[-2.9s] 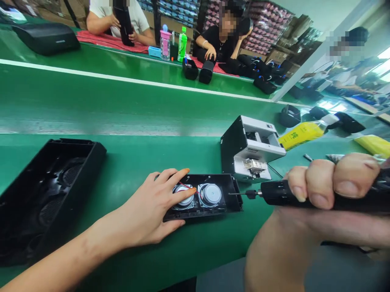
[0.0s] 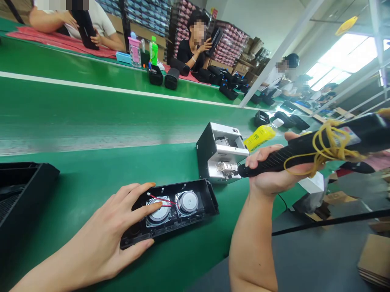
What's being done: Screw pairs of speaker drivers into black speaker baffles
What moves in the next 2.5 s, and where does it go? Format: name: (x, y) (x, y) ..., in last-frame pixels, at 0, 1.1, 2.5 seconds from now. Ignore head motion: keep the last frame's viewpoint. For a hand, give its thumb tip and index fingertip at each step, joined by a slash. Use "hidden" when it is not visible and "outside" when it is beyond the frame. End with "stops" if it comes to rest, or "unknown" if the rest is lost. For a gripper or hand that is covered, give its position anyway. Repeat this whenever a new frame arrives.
black electric screwdriver with yellow bands: (311, 148) (309, 153) (142, 221)
black speaker baffle with two drivers: (172, 211) (172, 212) (155, 215)
left hand: (147, 230)/(161, 205) (146, 233)/(162, 205) (154, 243)/(162, 210)
right hand: (331, 164)/(284, 143) (323, 167)/(276, 144) (159, 264)/(136, 182)

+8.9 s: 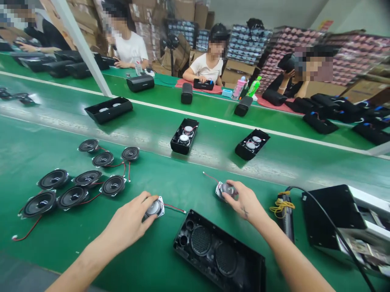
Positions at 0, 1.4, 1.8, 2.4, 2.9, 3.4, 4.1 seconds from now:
black electric screwdriver with yellow bands: (285, 216) (285, 216) (285, 216) (285, 216) (285, 216) (285, 216) (288, 229)
black speaker baffle: (219, 253) (219, 253) (219, 253) (219, 253) (219, 253) (219, 253) (210, 256)
round speaker driver with red wire: (154, 208) (208, 244) (205, 241) (207, 242) (206, 244) (206, 244) hidden
round speaker driver with red wire: (226, 191) (229, 262) (229, 258) (229, 258) (228, 261) (226, 260) (281, 262)
left hand: (151, 214)/(157, 203) (200, 250)/(208, 240) (202, 246)/(204, 237) (203, 250)/(207, 236) (195, 251)/(207, 239) (196, 253)/(207, 238) outside/(233, 263)
right hand: (222, 193)/(226, 186) (233, 271)/(230, 251) (230, 268)/(231, 249) (236, 270)/(231, 250) (237, 270)/(231, 252) (235, 269)/(229, 251) (285, 225)/(291, 218)

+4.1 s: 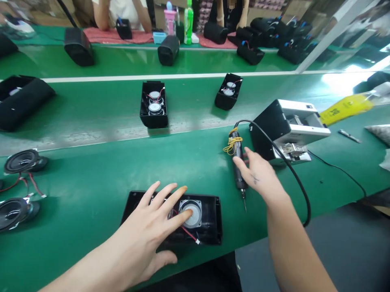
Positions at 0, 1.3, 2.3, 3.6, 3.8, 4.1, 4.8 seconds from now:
black electric screwdriver with yellow bands: (238, 161) outside (360, 138) (310, 129) (312, 130) (322, 134) (302, 131)
black speaker baffle: (174, 219) (214, 192) stops
left hand: (178, 254)/(192, 214) (218, 199)/(237, 188) (221, 207)/(235, 188) stops
right hand: (236, 158)/(242, 151) outside outside/(341, 86) (356, 136)/(289, 130) (359, 135)/(291, 142) (388, 131)/(301, 134) (349, 132)/(281, 117)

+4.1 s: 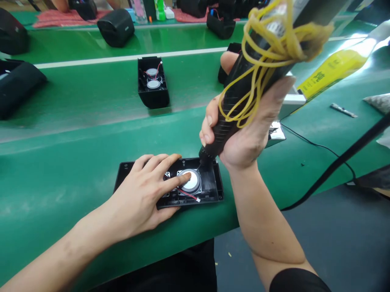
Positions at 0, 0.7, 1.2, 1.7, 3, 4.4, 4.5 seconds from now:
black electric screwdriver with yellow bands: (250, 81) (236, 87) (225, 87) hidden outside outside outside
black speaker baffle: (171, 184) (170, 184) (170, 183) (166, 185) (184, 182) (185, 181) (187, 181)
left hand: (175, 199)/(189, 178) (175, 199)/(189, 177) (175, 198)/(190, 177) (172, 193)/(190, 177) (176, 191)/(200, 179) (184, 204)/(199, 182) (182, 203)/(198, 182)

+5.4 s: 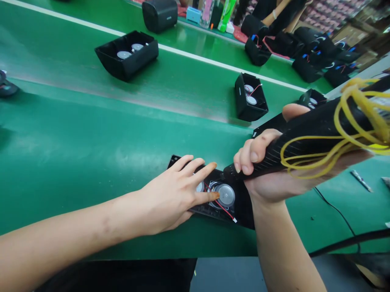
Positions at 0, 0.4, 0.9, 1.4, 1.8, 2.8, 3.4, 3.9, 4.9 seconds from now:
black electric screwdriver with yellow bands: (311, 138) (306, 136) (326, 142) outside hidden hidden hidden outside (329, 128)
black speaker baffle: (210, 193) (211, 194) (212, 193) (206, 191) (215, 194) (209, 194) (212, 194) (218, 194) (216, 194)
left hand: (192, 211)/(219, 194) (192, 211)/(220, 194) (197, 209)/(220, 194) (196, 207)/(221, 196) (198, 198)/(229, 198) (182, 197)/(203, 185) (185, 201)/(206, 188) (198, 194)/(206, 178) (203, 196)/(207, 180)
right hand: (389, 143)/(279, 125) outside/(279, 110) (337, 160)/(258, 132) unknown

